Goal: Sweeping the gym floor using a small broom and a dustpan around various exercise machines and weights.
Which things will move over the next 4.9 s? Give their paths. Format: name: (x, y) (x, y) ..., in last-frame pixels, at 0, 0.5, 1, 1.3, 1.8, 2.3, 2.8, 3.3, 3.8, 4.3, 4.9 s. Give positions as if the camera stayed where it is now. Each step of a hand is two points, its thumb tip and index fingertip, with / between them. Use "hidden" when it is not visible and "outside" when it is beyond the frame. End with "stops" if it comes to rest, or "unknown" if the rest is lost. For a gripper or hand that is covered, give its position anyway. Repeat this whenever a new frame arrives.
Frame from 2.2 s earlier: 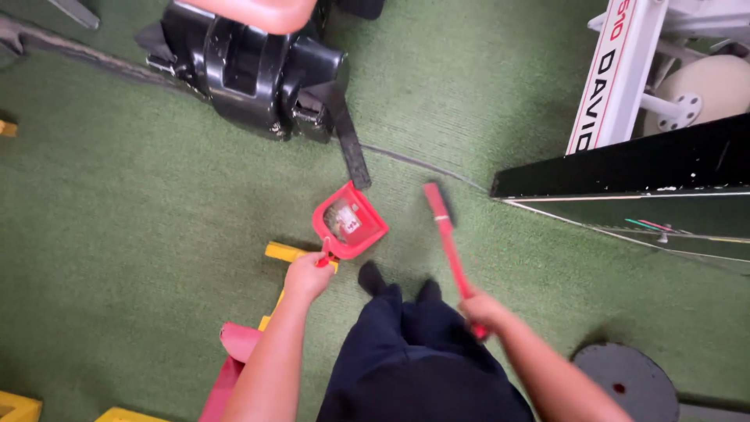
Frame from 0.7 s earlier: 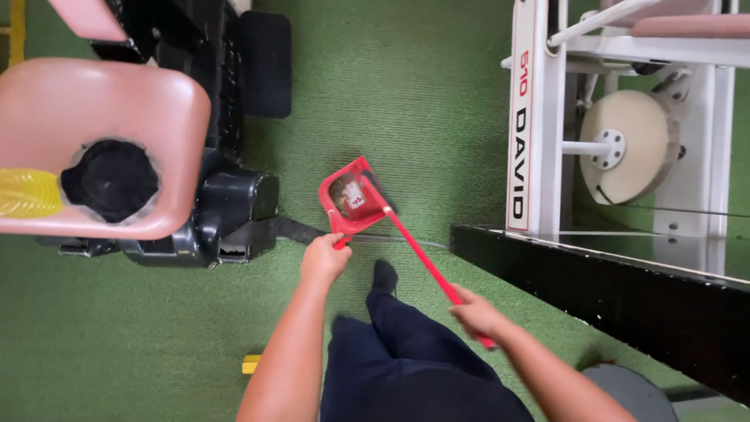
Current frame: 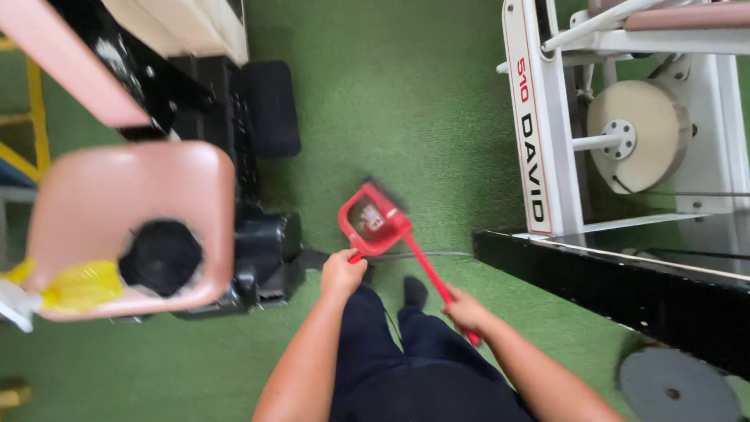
red long-handled dustpan: (370, 220) (339, 201) (338, 195) (364, 151) (387, 102) (388, 96) (376, 97) (328, 125) (307, 131) (295, 117) (298, 129)
small red broom: (420, 257) (480, 216) (401, 244) (490, 214) (436, 178) (511, 130) (431, 137) (433, 122) (373, 101) outside (373, 83)
left hand: (363, 263)/(356, 250) (303, 239)/(305, 227) (297, 221)/(298, 210) (318, 179)/(317, 170) (365, 125)/(362, 118) (356, 125)/(353, 118) (347, 132)/(343, 125) (303, 175)/(299, 171) (293, 179)/(291, 175) (313, 158)/(307, 163) (320, 170)/(316, 176)
right hand: (443, 308)/(446, 282) (480, 271)/(482, 268) (420, 304)/(427, 283) (494, 271)/(502, 255) (429, 230)/(441, 208) (504, 174)/(510, 170) (466, 181)/(463, 172) (439, 166)/(441, 153) (420, 142)/(418, 125) outside (432, 56)/(412, 57)

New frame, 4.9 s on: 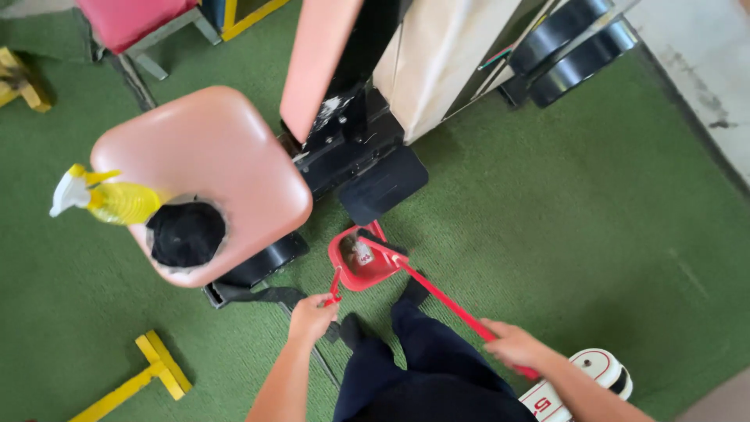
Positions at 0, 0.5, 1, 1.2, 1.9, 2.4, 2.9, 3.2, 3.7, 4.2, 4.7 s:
red long-handled dustpan: (362, 258) (312, 303) (301, 313) (296, 307) (286, 315) (281, 319) (286, 312) (285, 319) (290, 316) (355, 306) (448, 238)
small red broom: (439, 295) (487, 256) (383, 330) (449, 301) (361, 315) (348, 305) (327, 276) (359, 304) (350, 325) (480, 351) (599, 272)
left hand: (336, 304)/(330, 296) (283, 362)/(283, 353) (280, 357)/(280, 349) (274, 357)/(275, 352) (280, 355)/(281, 349) (286, 354)/(290, 352) (295, 351)/(292, 347) (293, 351)/(288, 348) (292, 354)/(292, 347) (317, 351)/(319, 338) (411, 272)/(404, 264)
right hand: (487, 348)/(480, 319) (496, 294)/(499, 296) (427, 383)/(421, 353) (482, 356)/(483, 326) (399, 360)/(400, 334) (372, 348)/(370, 319) (345, 323)/(350, 320) (395, 332)/(385, 322) (377, 363)/(369, 329) (537, 389)/(532, 368) (621, 325)/(618, 313)

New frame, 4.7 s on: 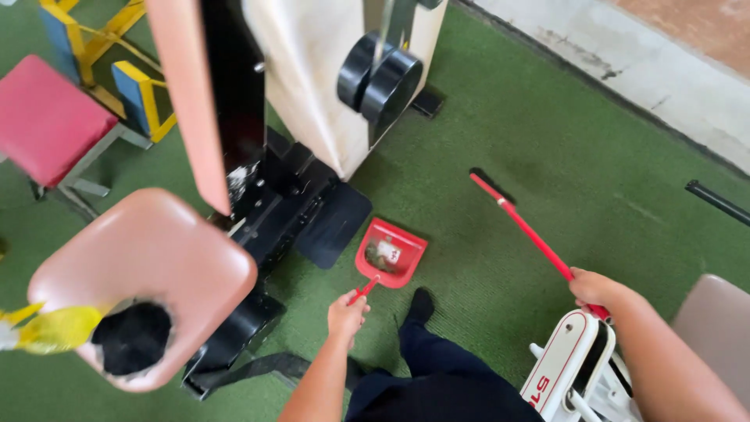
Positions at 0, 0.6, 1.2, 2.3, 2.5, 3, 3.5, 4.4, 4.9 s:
red long-handled dustpan: (389, 254) (400, 242) (399, 237) (422, 179) (425, 176) (426, 171) (422, 174) (399, 222) (394, 235)
small red broom: (536, 239) (450, 261) (459, 239) (574, 132) (535, 147) (516, 149) (477, 194) (424, 196) (474, 139)
left hand: (363, 297)/(358, 292) (393, 270)/(387, 267) (391, 271)/(385, 268) (411, 216)/(404, 213) (427, 208)/(420, 205) (433, 198)/(422, 196) (433, 200)/(423, 200) (407, 264)/(402, 266) (400, 283)/(394, 283)
right hand: (569, 281)/(566, 271) (502, 312)/(496, 288) (472, 291)/(479, 274) (583, 170)/(585, 164) (539, 183)/(543, 186) (577, 172)/(567, 162) (516, 220)/(508, 202) (458, 237)/(454, 225) (502, 171)/(500, 167)

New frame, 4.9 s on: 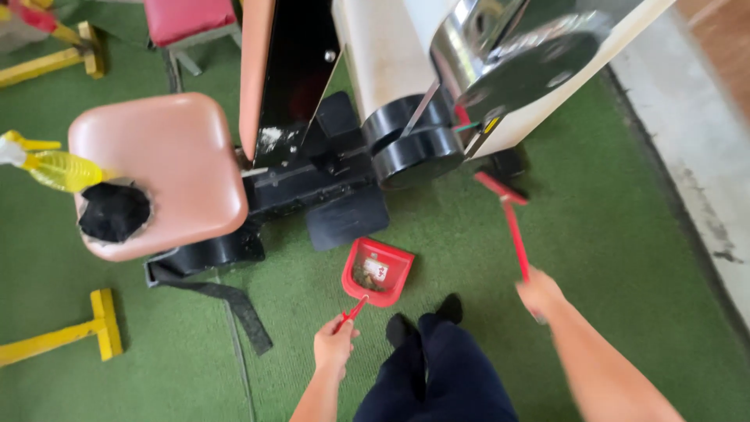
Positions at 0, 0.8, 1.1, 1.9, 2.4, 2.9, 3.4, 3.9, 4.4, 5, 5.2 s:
red long-handled dustpan: (376, 273) (367, 279) (368, 281) (368, 281) (378, 281) (433, 273) (474, 251) (526, 217) (531, 211) (521, 206) (517, 204)
small red broom: (516, 236) (484, 254) (461, 261) (464, 238) (469, 309) (511, 255) (603, 268) (617, 238) (641, 248) (538, 263) (584, 253)
left hand: (348, 321)/(346, 315) (353, 322)/(351, 316) (355, 327)/(352, 321) (357, 326)/(354, 320) (353, 329)/(351, 322) (412, 319)/(406, 313) (443, 295)/(433, 289) (516, 266)/(503, 258) (520, 237)/(509, 235) (502, 228)/(491, 225) (468, 236)/(459, 232)
right hand: (519, 285)/(521, 278) (529, 310)/(527, 279) (469, 313)/(476, 303) (465, 282)/(470, 284) (524, 363)/(510, 339) (528, 316)/(529, 312) (684, 338)/(667, 309) (610, 285)/(609, 281) (700, 318)/(690, 295) (571, 329)/(567, 304) (631, 317)/(624, 300)

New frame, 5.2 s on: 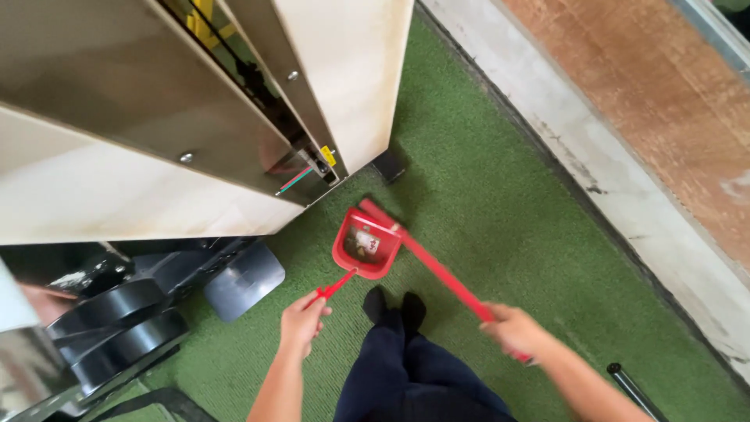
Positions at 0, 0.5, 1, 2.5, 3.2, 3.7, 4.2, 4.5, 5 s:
red long-handled dustpan: (366, 245) (340, 255) (366, 242) (483, 161) (504, 106) (456, 60) (444, 42) (444, 39) (440, 50)
small red broom: (439, 271) (435, 255) (463, 260) (556, 159) (569, 101) outside (486, 61) (497, 10) (492, 53)
left hand: (322, 300)/(318, 292) (318, 298)/(317, 290) (329, 284)/(327, 275) (471, 193)/(463, 192) (461, 151)/(451, 151) (446, 93)/(438, 97) (456, 56)/(441, 66) (452, 58)/(438, 66) (441, 69)/(434, 75)
right hand: (484, 328)/(484, 305) (439, 302)/(443, 302) (520, 316)/(511, 297) (567, 206)/(567, 197) (608, 160)/(602, 140) (545, 22)/(538, 18) (531, 83)/(513, 76) (543, 48)/(538, 33) (546, 59)/(530, 61)

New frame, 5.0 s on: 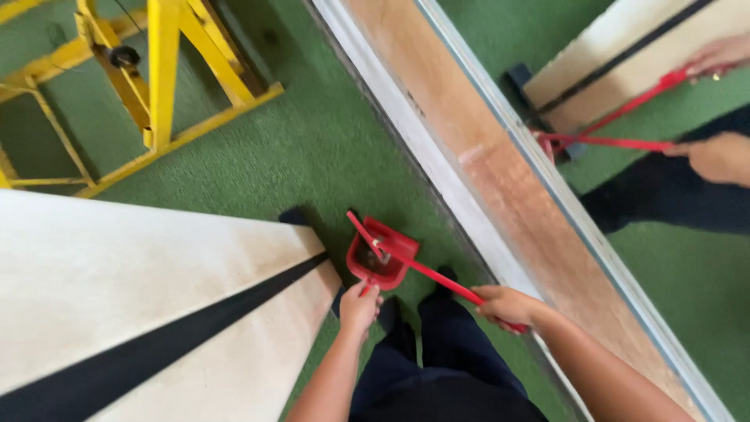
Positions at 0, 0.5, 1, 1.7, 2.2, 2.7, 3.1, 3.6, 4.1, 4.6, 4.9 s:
red long-handled dustpan: (380, 257) (358, 207) (356, 174) (357, 176) (342, 142) (280, 126) (263, 121) (257, 119) (243, 142) (220, 156) (214, 153)
small red broom: (431, 274) (397, 117) (382, 135) (369, 110) (359, 65) (340, 17) (343, 118) (324, 64) (235, 82) (105, 105) (186, 115)
left hand: (376, 287)/(372, 280) (360, 256)/(352, 252) (375, 206)/(369, 207) (377, 203)/(370, 206) (349, 182)/(347, 184) (311, 157)/(304, 161) (278, 132)/(275, 138) (270, 126)/(268, 139) (268, 166)/(269, 172) (250, 151)/(255, 163) (235, 143)/(243, 154)
right hand: (480, 310)/(470, 287) (444, 161)/(442, 155) (431, 151)/(424, 155) (414, 122)/(405, 119) (418, 45)/(406, 45) (374, 32)/(381, 37) (403, 111)/(389, 106) (366, 84)/(364, 82) (295, 40)/(284, 44) (152, 36)/(138, 46) (226, 64)/(216, 67)

